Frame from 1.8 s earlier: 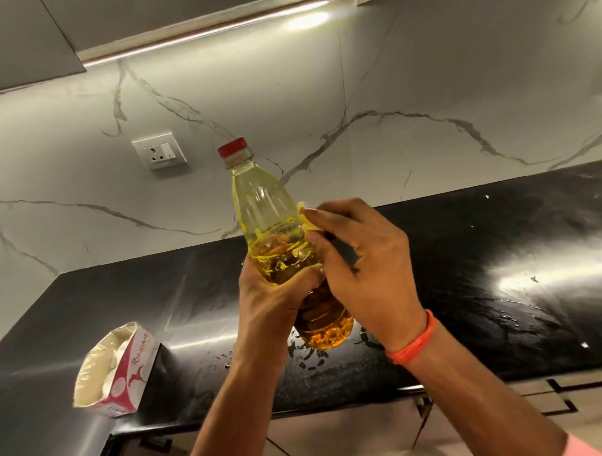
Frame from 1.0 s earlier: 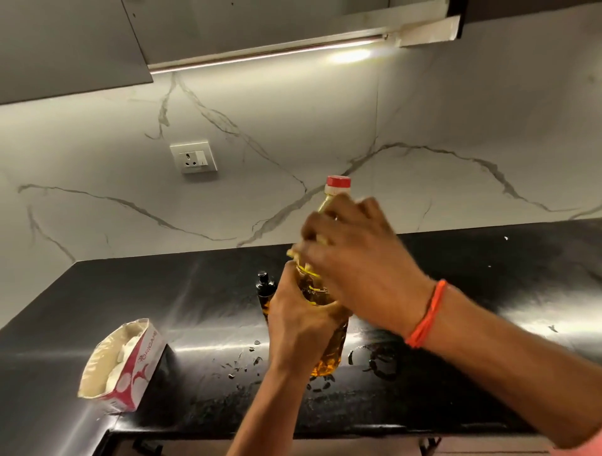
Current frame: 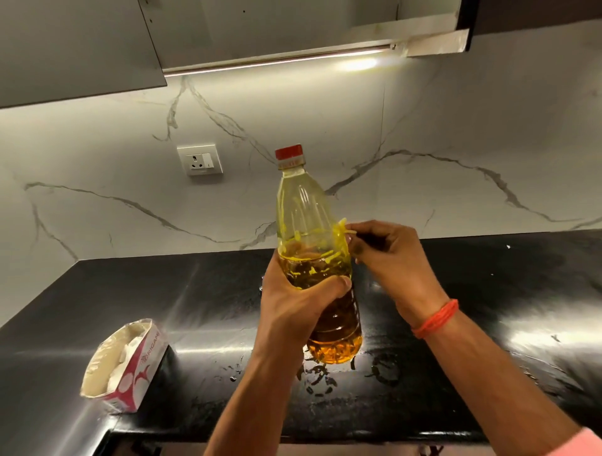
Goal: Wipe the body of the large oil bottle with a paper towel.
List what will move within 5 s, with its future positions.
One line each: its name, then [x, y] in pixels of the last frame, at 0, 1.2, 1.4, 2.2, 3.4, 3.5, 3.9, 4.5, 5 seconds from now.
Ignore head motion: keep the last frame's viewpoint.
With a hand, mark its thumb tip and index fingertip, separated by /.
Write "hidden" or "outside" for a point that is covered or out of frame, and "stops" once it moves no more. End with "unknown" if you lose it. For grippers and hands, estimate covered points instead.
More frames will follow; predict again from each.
large oil bottle with red cap: [315, 259] [313, 258] [316, 253] [305, 238] [324, 215] [318, 214] [302, 236] [304, 240] [308, 249]
crumpled yellow-stained paper towel: [341, 230] [333, 214] [340, 221] [347, 275] [323, 314] [323, 323] [339, 295] [353, 276] [351, 252]
left hand: [350, 286]/[315, 244] [348, 283]/[315, 246] [353, 285]/[322, 241] [344, 264]/[306, 229] [358, 244]/[328, 213] [354, 242]/[317, 208] [342, 261]/[304, 231] [341, 265]/[306, 232] [347, 279]/[313, 240]
right hand: [342, 239]/[337, 225] [339, 218]/[335, 208] [340, 230]/[332, 218] [347, 277]/[348, 267] [318, 318]/[320, 305] [317, 329]/[315, 315] [337, 300]/[342, 290] [354, 281]/[351, 263] [356, 261]/[355, 238]

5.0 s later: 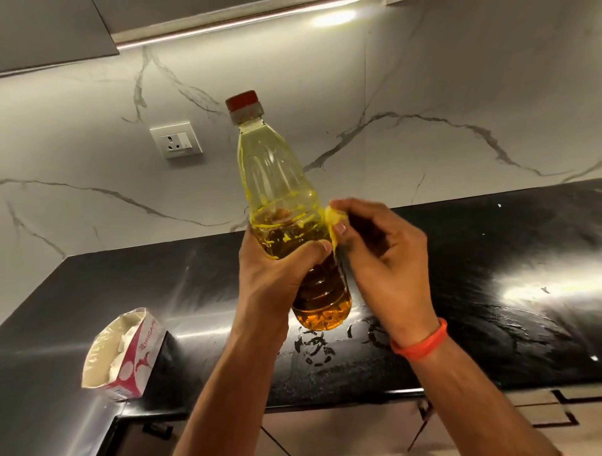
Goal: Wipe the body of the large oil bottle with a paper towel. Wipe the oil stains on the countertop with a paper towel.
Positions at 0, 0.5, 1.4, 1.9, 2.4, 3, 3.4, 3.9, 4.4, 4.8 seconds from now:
large oil bottle with red cap: [289, 221] [300, 241] [318, 256] [315, 251] [292, 243] [331, 232] [327, 234] [322, 242] stops
crumpled yellow-stained paper towel: [334, 220] [316, 196] [296, 183] [314, 180] [351, 307] [430, 356] [424, 332] [418, 329] [418, 326] [332, 348]
left hand: [330, 248]/[294, 211] [339, 265]/[304, 225] [351, 279]/[317, 243] [349, 274]/[313, 237] [325, 266]/[289, 229] [353, 247]/[327, 228] [347, 242]/[322, 230] [346, 254]/[312, 234] [290, 361]/[279, 333] [253, 371]/[250, 349]
right hand: [339, 228]/[337, 205] [328, 208]/[324, 188] [306, 199]/[304, 179] [327, 187]/[324, 169] [353, 305]/[348, 299] [435, 362]/[431, 351] [415, 341]/[422, 330] [427, 334]/[418, 323] [424, 337]/[421, 332] [336, 350]/[337, 355]

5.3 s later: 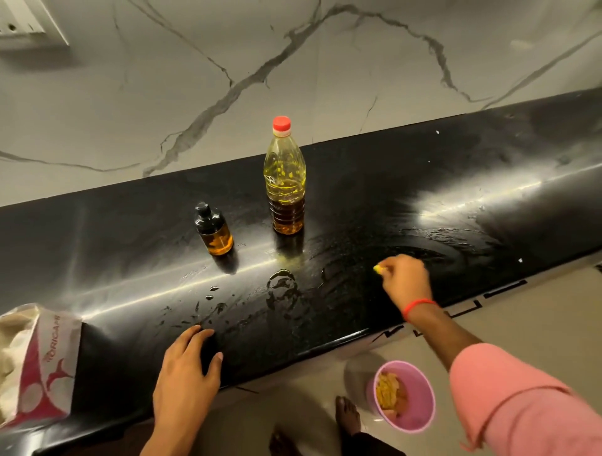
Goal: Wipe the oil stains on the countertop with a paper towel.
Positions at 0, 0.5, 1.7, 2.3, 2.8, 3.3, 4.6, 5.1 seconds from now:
crumpled yellow-stained paper towel: [379, 269] [395, 255] [301, 250] [279, 258] [323, 243] [310, 265] [215, 273] [223, 270]
left hand: [219, 355]/[210, 330] [219, 361]/[213, 334] [221, 352]/[205, 325] [221, 350]/[200, 319] [219, 351]/[197, 321] [220, 354]/[197, 318] [154, 392]/[132, 353] [139, 410]/[118, 370]
right hand: [384, 275]/[380, 272] [401, 257]/[397, 259] [310, 249]/[310, 253] [284, 259]/[285, 262] [329, 249]/[329, 251] [319, 267]/[321, 270] [221, 271]/[228, 273] [229, 269]/[234, 274]

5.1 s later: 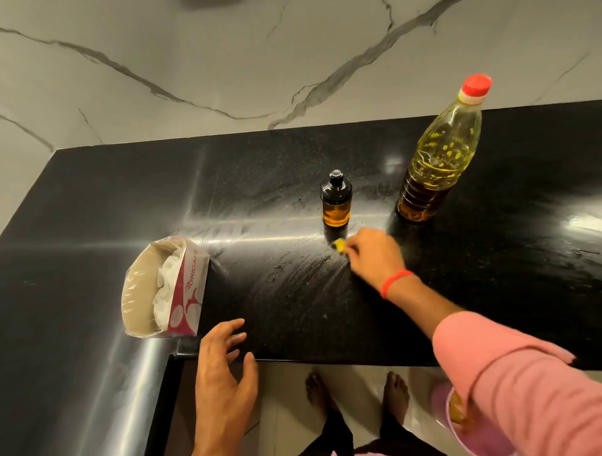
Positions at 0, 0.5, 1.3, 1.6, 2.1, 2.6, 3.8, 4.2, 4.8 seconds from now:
crumpled yellow-stained paper towel: [340, 245] [343, 262] [409, 238] [271, 298] [572, 266] [348, 311] [482, 249] [376, 275] [288, 297]
left hand: [254, 358]/[247, 322] [262, 347]/[262, 310] [273, 310]/[277, 280] [260, 312]/[267, 276] [267, 309]/[282, 277] [287, 301]/[310, 269] [312, 304]/[343, 271] [302, 307]/[329, 270] [274, 296]/[289, 260]
right hand: [348, 246]/[350, 252] [353, 266]/[354, 269] [413, 247]/[410, 247] [281, 312]/[281, 306] [582, 284]/[579, 282] [362, 331]/[367, 332] [486, 259]/[482, 263] [388, 282]/[390, 284] [292, 316]/[291, 311]

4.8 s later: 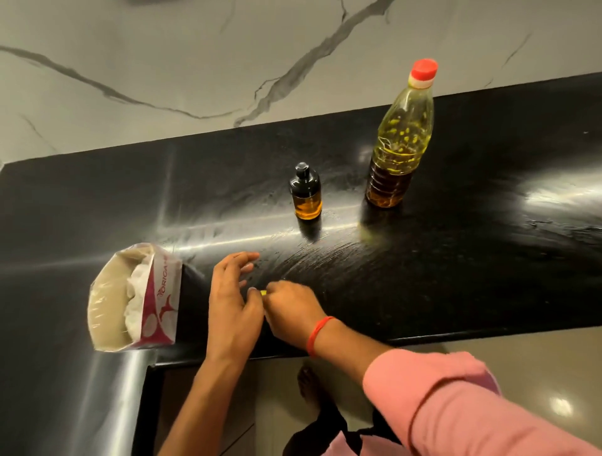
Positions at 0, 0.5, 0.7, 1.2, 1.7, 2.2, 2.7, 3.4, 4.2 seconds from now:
crumpled yellow-stained paper towel: [263, 293] [263, 265] [244, 315] [341, 270] [432, 229] [298, 291] [370, 238] [540, 267] [341, 240]
left hand: [248, 294]/[259, 256] [222, 313]/[229, 276] [224, 311]/[232, 272] [242, 308]/[252, 271] [244, 323]/[257, 286] [262, 301]/[278, 261] [265, 302]/[280, 265] [279, 298]/[298, 265] [277, 298]/[303, 264]
right hand: [269, 312]/[268, 307] [271, 273]/[274, 273] [256, 320]/[258, 316] [265, 331]/[268, 326] [434, 242]/[435, 244] [309, 299]/[314, 301] [375, 246]/[377, 247] [551, 284]/[550, 285] [352, 244]/[351, 243]

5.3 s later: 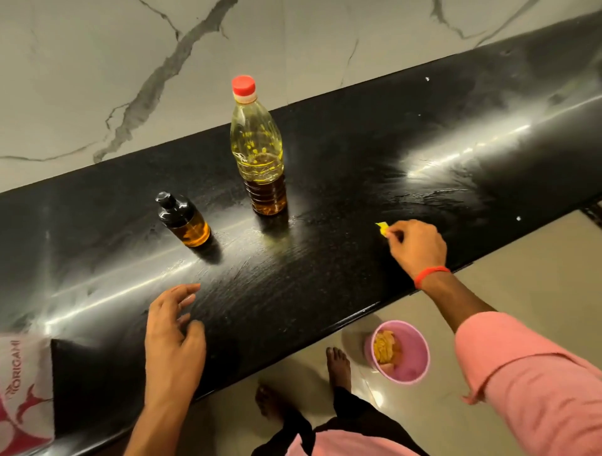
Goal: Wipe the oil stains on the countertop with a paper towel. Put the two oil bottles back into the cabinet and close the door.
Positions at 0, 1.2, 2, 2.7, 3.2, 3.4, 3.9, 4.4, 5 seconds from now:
large oil bottle with red cap: [259, 155] [259, 155] [259, 155] [259, 155] [260, 155] [259, 155] [258, 157] [275, 159] [290, 30]
small dark oil bottle with black cap: [184, 221] [184, 221] [184, 221] [184, 221] [181, 218] [181, 217] [186, 220] [198, 222] [147, 110]
left hand: [192, 325]/[200, 286] [235, 303]/[241, 275] [212, 300]/[207, 268] [211, 233]/[150, 226] [213, 219]/[170, 205] [212, 220]/[176, 210] [214, 227]/[185, 212] [227, 230]/[200, 210] [200, 126]/[178, 107]
right hand: [391, 235]/[391, 235] [466, 354]/[464, 344] [420, 253]/[424, 242] [267, 202]/[297, 156] [245, 200]/[267, 162] [245, 198]/[263, 165] [246, 200]/[261, 172] [258, 209]/[272, 172] [268, 151]/[275, 79]

